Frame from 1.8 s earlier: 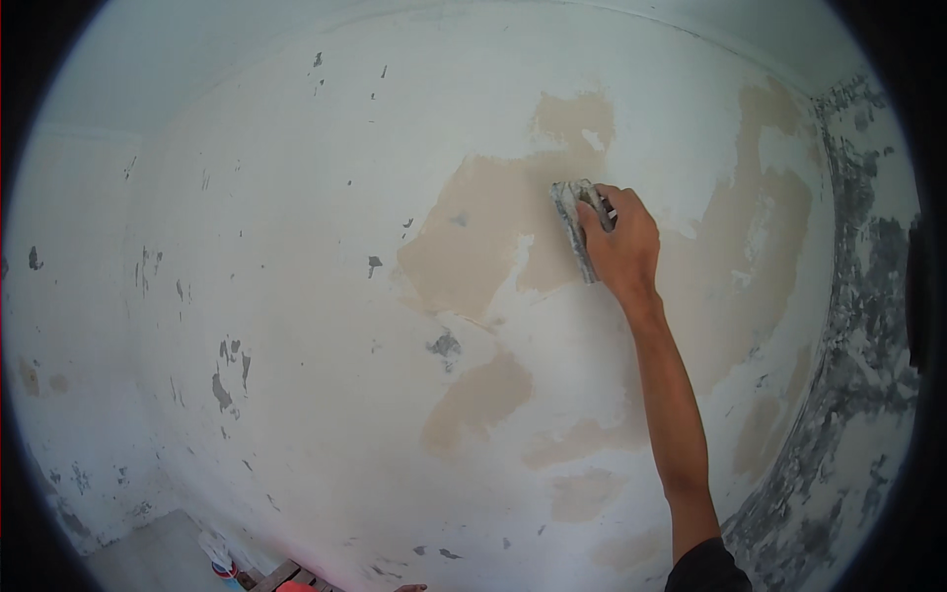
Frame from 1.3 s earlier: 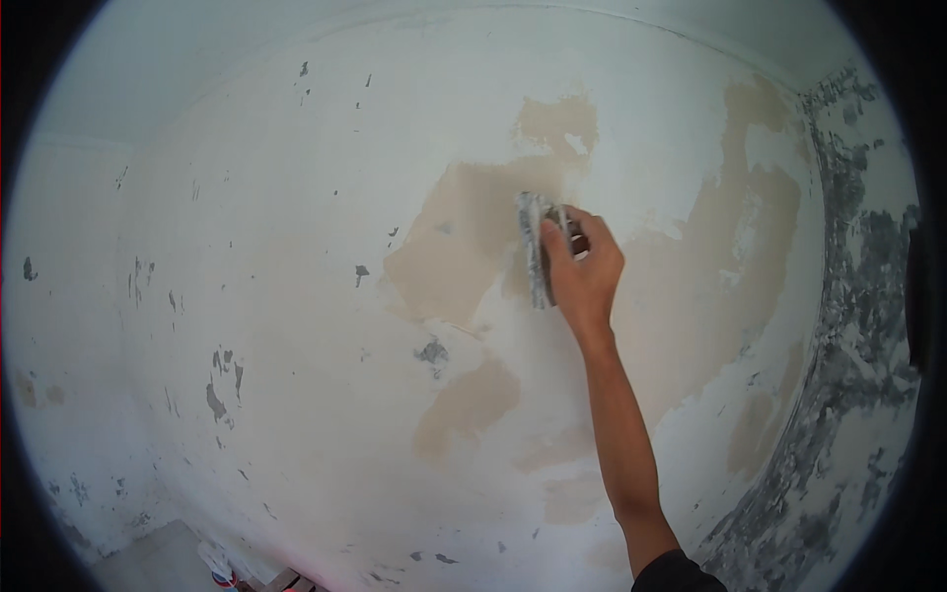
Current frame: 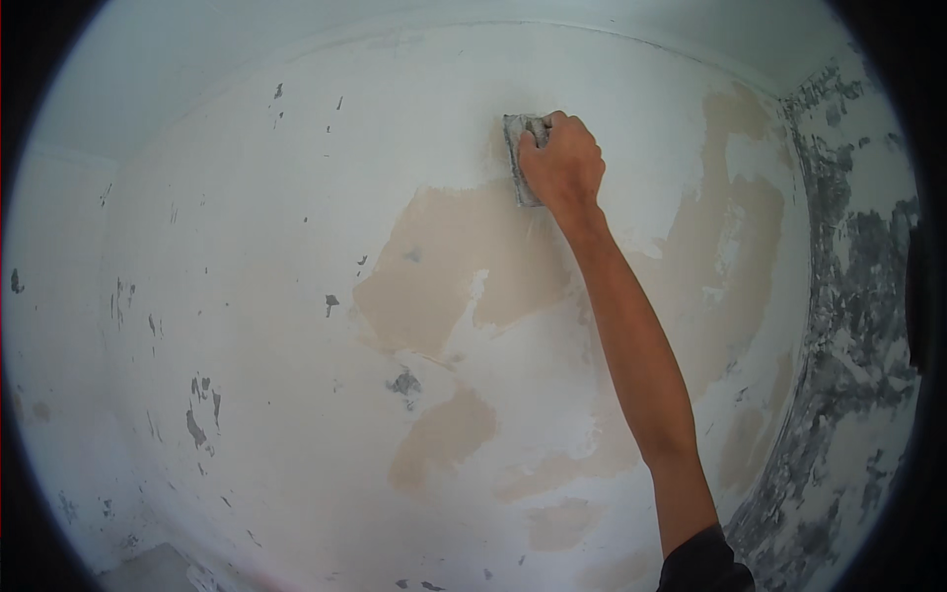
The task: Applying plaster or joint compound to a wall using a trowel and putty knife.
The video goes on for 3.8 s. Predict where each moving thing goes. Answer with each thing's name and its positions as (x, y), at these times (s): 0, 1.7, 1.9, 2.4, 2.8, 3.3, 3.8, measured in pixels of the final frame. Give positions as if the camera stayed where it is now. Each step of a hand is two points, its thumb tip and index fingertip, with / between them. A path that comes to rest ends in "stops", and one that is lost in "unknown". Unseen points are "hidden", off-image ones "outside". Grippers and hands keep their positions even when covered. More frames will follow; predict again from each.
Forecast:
rectangular plastering trowel: (524, 158) (584, 156) (531, 103) (470, 354) outside hidden hidden
right hand: (531, 138)/(550, 136) (596, 142)/(585, 129) (554, 98)/(553, 89) (485, 341)/(482, 320) outside outside outside

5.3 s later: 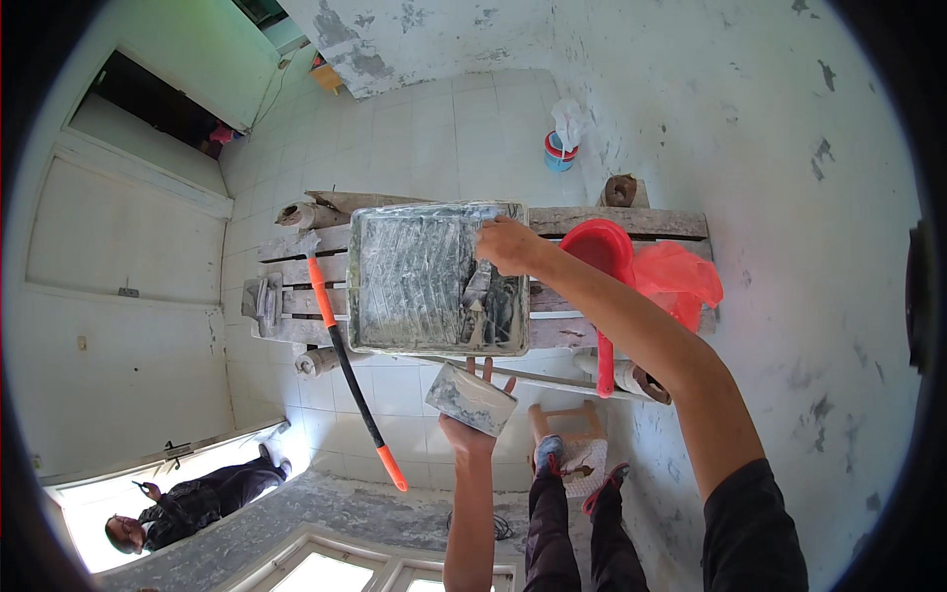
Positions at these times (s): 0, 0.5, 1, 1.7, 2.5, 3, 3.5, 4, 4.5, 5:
rectangular plastering trowel: hidden (472, 397) (484, 397) (501, 398) (506, 394) (508, 398) (506, 395) (514, 395) (515, 390) (538, 476)
black-handled putty knife: (479, 278) (479, 309) (487, 285) (492, 247) (517, 313) (496, 236) (501, 260) (502, 234) (516, 318) (630, 410)
right hand: (496, 259)/(485, 259) (498, 294)/(483, 296) (499, 266)/(494, 264) (513, 283)/(509, 280) (532, 290)/(519, 292) (513, 262)/(511, 259) (518, 290)/(512, 288) (517, 267)/(515, 263) (535, 301)/(535, 299) (656, 435)/(645, 401)

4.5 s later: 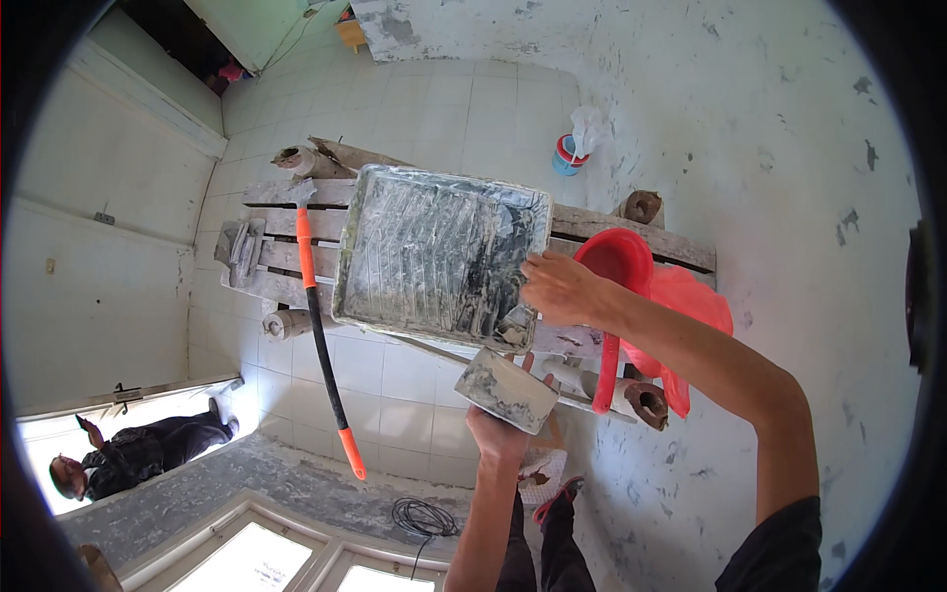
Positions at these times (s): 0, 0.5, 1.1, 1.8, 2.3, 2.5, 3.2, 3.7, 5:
rectangular plastering trowel: (506, 391) (545, 492) hidden hidden hidden hidden hidden hidden hidden
black-handled putty knife: (522, 314) (660, 432) outside hidden hidden hidden hidden hidden hidden
left hand: (478, 382)/(496, 352) (505, 468)/(553, 448) unknown
right hand: (545, 300)/(545, 298) (682, 462)/(674, 425) unknown

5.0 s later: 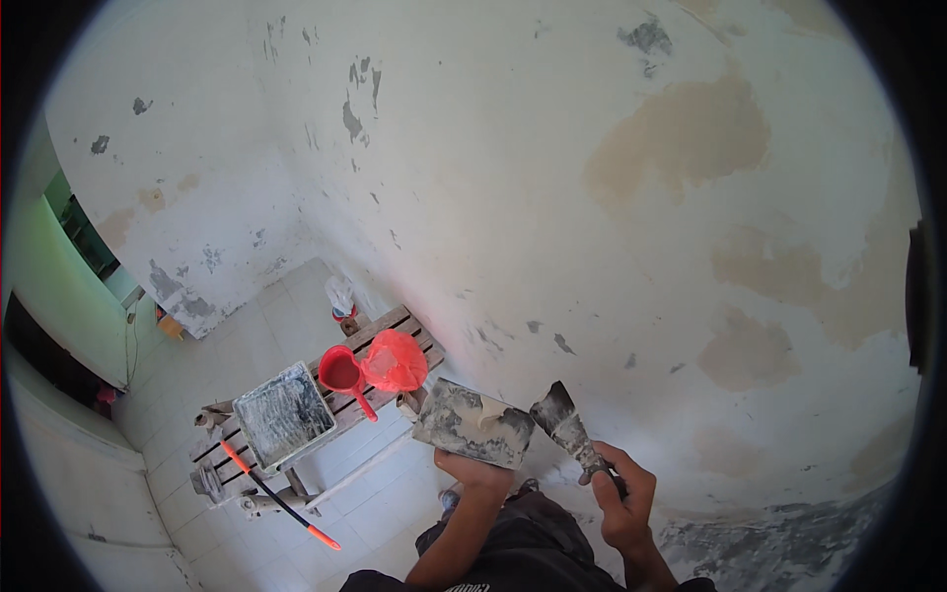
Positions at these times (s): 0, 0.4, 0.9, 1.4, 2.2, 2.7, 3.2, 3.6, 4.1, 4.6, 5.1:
rectangular plastering trowel: (473, 423) (469, 422) (474, 432) (503, 436) (495, 441) (486, 427) (507, 438) (520, 445) (521, 439) (524, 434) (512, 416)
black-handled putty knife: (577, 440) (548, 471) (550, 456) (550, 441) (565, 444) (587, 459) (581, 438) (589, 418) (581, 416) (575, 434) (635, 422)
left hand: (435, 431)/(453, 398) (431, 432)/(447, 400) (437, 440)/(455, 408) (467, 423)/(495, 400) (472, 419)/(501, 412) (458, 414)/(486, 394) (477, 418)/(513, 398) (502, 419)/(532, 415) (504, 418)/(533, 413) (508, 415)/(536, 404) (489, 396)/(521, 385)
right hand: (599, 474)/(597, 448) (574, 502)/(573, 474) (579, 485)/(573, 460) (576, 461)/(566, 435) (592, 448)/(579, 445) (617, 479)/(609, 455) (612, 457)/(603, 432) (625, 420)/(608, 404) (631, 419)/(612, 406) (605, 439)/(594, 436) (649, 438)/(649, 427)

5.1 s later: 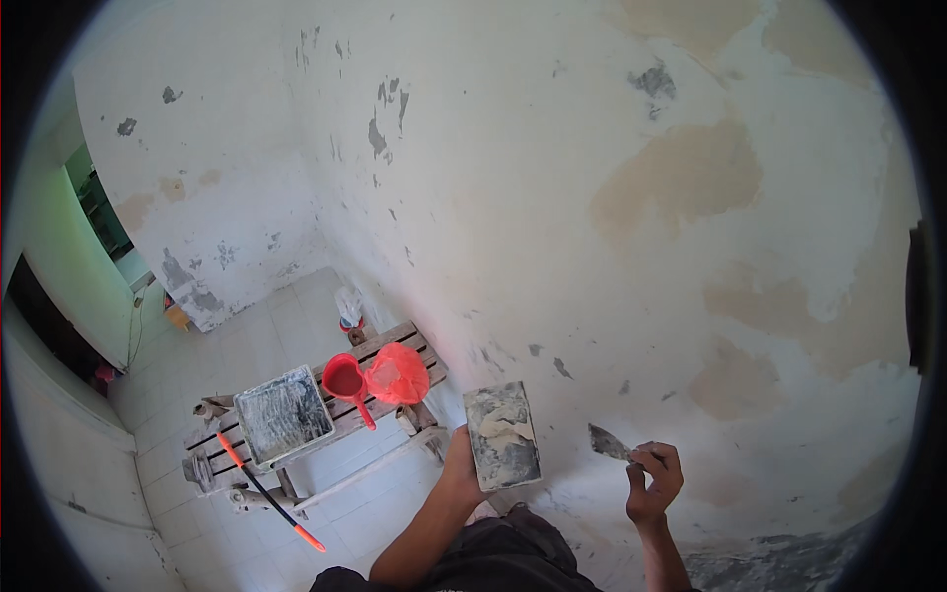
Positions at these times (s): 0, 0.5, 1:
rectangular plastering trowel: (502, 437) (498, 308) (549, 132)
left hand: (481, 416)/(512, 408) (478, 310)/(499, 278) (510, 122)/(536, 104)
right hand: (633, 466)/(633, 456) (629, 483)/(633, 468) (609, 485)/(611, 474)

